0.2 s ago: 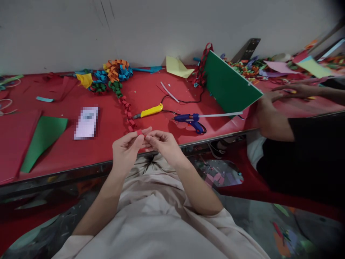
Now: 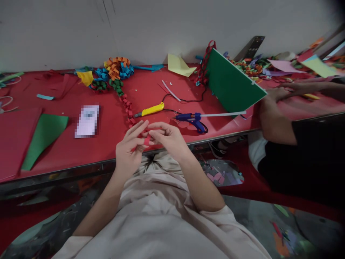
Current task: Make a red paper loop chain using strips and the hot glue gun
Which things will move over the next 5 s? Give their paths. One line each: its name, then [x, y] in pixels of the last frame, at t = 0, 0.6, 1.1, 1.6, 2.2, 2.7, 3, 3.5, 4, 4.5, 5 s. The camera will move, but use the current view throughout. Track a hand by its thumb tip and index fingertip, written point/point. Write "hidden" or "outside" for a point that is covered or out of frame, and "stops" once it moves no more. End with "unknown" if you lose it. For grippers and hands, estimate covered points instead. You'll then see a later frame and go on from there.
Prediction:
multicolored paper loop chain: [121, 94] [121, 94] [121, 94] [124, 98] [118, 98] [116, 99] [118, 99] [121, 99] [119, 99] [115, 103] [113, 105]
blue hot glue gun: [192, 118] [192, 118] [192, 118] [192, 118] [192, 118] [192, 118] [192, 118] [192, 118] [181, 125] [164, 137] [164, 136]
red paper strip: [147, 140] [149, 148] [153, 150] [160, 139] [154, 135] [148, 135] [142, 133] [142, 134] [136, 134] [130, 136] [130, 137]
left hand: [147, 142]/[152, 146] [150, 153]/[154, 151] [146, 148]/[146, 145] [152, 137]/[152, 131] [152, 140]/[144, 128] [141, 137]/[142, 134] [136, 134]/[138, 130] [141, 136]/[141, 131] [132, 133]/[132, 131] [132, 137]/[133, 134] [132, 138]/[133, 135]
right hand: [149, 132]/[147, 129] [153, 148]/[151, 141] [159, 152]/[161, 141] [164, 139]/[164, 138] [150, 136]/[152, 133] [153, 131]/[157, 124] [150, 137]/[146, 134] [158, 140]/[152, 136] unknown

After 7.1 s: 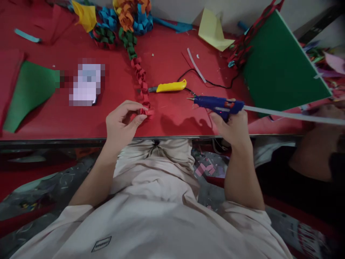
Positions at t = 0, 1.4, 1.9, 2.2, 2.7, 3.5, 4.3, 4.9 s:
blue hot glue gun: [220, 105] [211, 103] stops
red paper strip: [148, 112] [146, 118] [148, 122] [148, 120] [152, 124] [139, 113] [163, 118] [174, 119]
left hand: [148, 116]/[145, 111] [146, 122]/[140, 108] [148, 124]/[150, 119] [145, 127]/[150, 119] [143, 128]/[155, 128] [145, 114]/[138, 120] [163, 124]/[162, 123] [169, 129]/[167, 115]
right hand: [206, 113]/[208, 112] [154, 126]/[151, 124] [155, 126]/[151, 124] [154, 126]/[151, 125] [153, 121]/[155, 126] [167, 125]/[159, 118] [172, 121]/[169, 118] [183, 121]/[177, 126]

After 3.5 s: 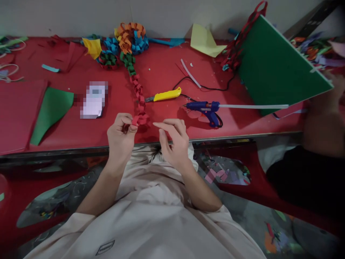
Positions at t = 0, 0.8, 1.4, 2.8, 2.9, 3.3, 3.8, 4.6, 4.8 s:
multicolored paper loop chain: [133, 74] [133, 74] [134, 72] [137, 62] [140, 60] [133, 75] stops
red paper strip: [137, 122] [158, 124] [168, 124] [170, 118] [172, 117] [169, 118] stops
red paper strip: hidden hidden hidden hidden hidden hidden [182, 136] [179, 149] [174, 145]
left hand: [140, 122]/[136, 128] [159, 130]/[158, 129] [165, 134]/[161, 121] [179, 69]/[183, 68] [179, 70]/[182, 69] [179, 61]/[177, 60] [174, 133]/[183, 122] [176, 161]/[182, 164] [174, 165]/[183, 167]
right hand: [161, 130]/[154, 125] [166, 126]/[163, 124] [174, 126]/[171, 130] [170, 128]/[169, 125] [170, 129]/[170, 124] [177, 127]/[173, 123] [192, 133]/[187, 135] [179, 133]/[171, 129] [174, 135]/[166, 133]

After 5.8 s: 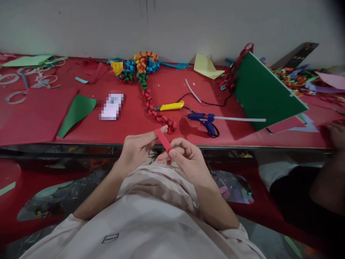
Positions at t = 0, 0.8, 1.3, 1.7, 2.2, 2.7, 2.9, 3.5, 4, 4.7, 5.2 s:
red paper strip: [171, 127] [171, 127] [171, 127] [171, 127] [171, 127] [172, 127] [172, 127] [172, 127] [166, 121] hidden hidden
red paper strip: [164, 141] [168, 150] [169, 155] [164, 151] [178, 148] [187, 138] [185, 137] [182, 131] [175, 124] [166, 125] [164, 129]
left hand: [158, 139]/[167, 130] [168, 150]/[170, 160] [163, 151]/[166, 162] [163, 147]/[164, 155] [177, 153]/[178, 156] [169, 127]/[178, 126] [170, 126]/[177, 126] [171, 129]/[170, 126] [168, 124]/[166, 120] [167, 129]/[165, 126] [162, 130]/[164, 127]
right hand: [169, 149]/[169, 148] [171, 141]/[169, 138] [174, 144]/[168, 147] [170, 156]/[163, 150] [182, 148]/[177, 142] [197, 140]/[197, 135] [193, 139]/[193, 134] [190, 132]/[198, 128] [178, 127]/[184, 124] [172, 132]/[167, 130] [203, 127]/[212, 122]

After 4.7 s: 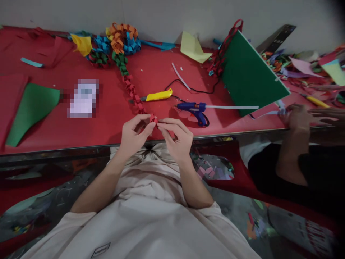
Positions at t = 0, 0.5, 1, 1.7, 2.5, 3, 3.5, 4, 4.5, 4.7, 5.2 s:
multicolored paper loop chain: [126, 76] [126, 76] [122, 80] [122, 84] [122, 84] [122, 84] [123, 82] [128, 79] [123, 81] [122, 81] [126, 80]
blue hot glue gun: [194, 108] [194, 108] [200, 131] [187, 135] [187, 135] [186, 135] [203, 117] [197, 115] stops
red paper strip: [154, 119] [153, 124] [151, 126] [148, 126] [149, 126] [148, 126] [152, 126] [153, 124] [144, 123] stops
left hand: [156, 124]/[153, 121] [150, 126]/[152, 122] [150, 127]/[152, 123] [150, 129]/[154, 125] [150, 129]/[154, 124] [151, 128]/[154, 124] [152, 127]/[154, 122] [150, 126]/[151, 121] [143, 125]/[145, 121] [141, 125]/[136, 114] [143, 128]/[143, 120]
right hand: [162, 127]/[155, 126] [193, 117]/[202, 111] [187, 138]/[190, 131] [179, 141]/[185, 137] [179, 141]/[186, 139] [179, 141]/[186, 138] [197, 125]/[201, 125] [177, 139]/[184, 137] [149, 128]/[149, 127] [149, 127]/[147, 126] [148, 128]/[145, 128]

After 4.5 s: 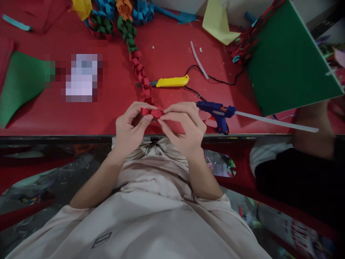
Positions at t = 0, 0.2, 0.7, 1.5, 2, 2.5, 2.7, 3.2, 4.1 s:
multicolored paper loop chain: [134, 52] [132, 51] [138, 51] [141, 52] [142, 52] [142, 52] [141, 50] [136, 48] [140, 47]
left hand: [155, 117]/[156, 111] [153, 117]/[147, 102] [154, 120]/[155, 110] [151, 122]/[158, 116] [149, 124]/[156, 120] [150, 126]/[158, 123] [146, 126]/[156, 127] [156, 121]/[151, 118] [162, 125]/[160, 123]

